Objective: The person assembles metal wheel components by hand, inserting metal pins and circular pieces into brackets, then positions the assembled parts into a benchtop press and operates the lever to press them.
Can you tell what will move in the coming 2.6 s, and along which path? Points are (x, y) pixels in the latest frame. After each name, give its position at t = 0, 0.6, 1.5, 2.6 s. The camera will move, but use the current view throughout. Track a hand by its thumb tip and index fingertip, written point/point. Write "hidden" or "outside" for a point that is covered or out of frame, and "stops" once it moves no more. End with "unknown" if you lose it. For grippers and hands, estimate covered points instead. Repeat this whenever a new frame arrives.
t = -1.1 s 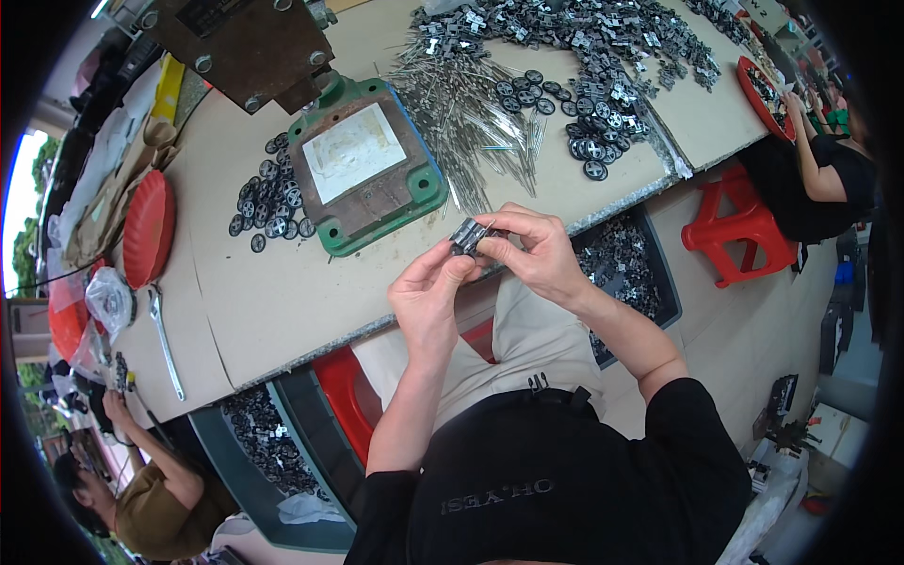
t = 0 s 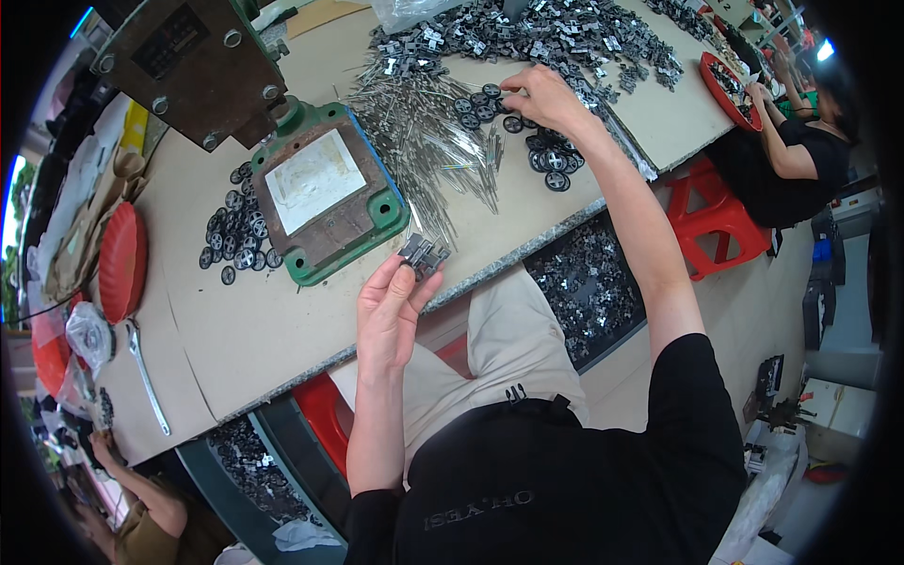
small gray metal bracket assembly: (424, 254) (441, 257) (444, 260) (302, 164)
small black wheel: hidden (483, 211) (467, 239) (295, 152)
left hand: (401, 270)/(410, 251) (418, 271)/(428, 247) (435, 278)/(432, 252) (303, 171)/(292, 158)
right hand: (513, 101)/(505, 85) (491, 219)/(460, 196) (474, 249)/(453, 240) (447, 58)/(432, 42)

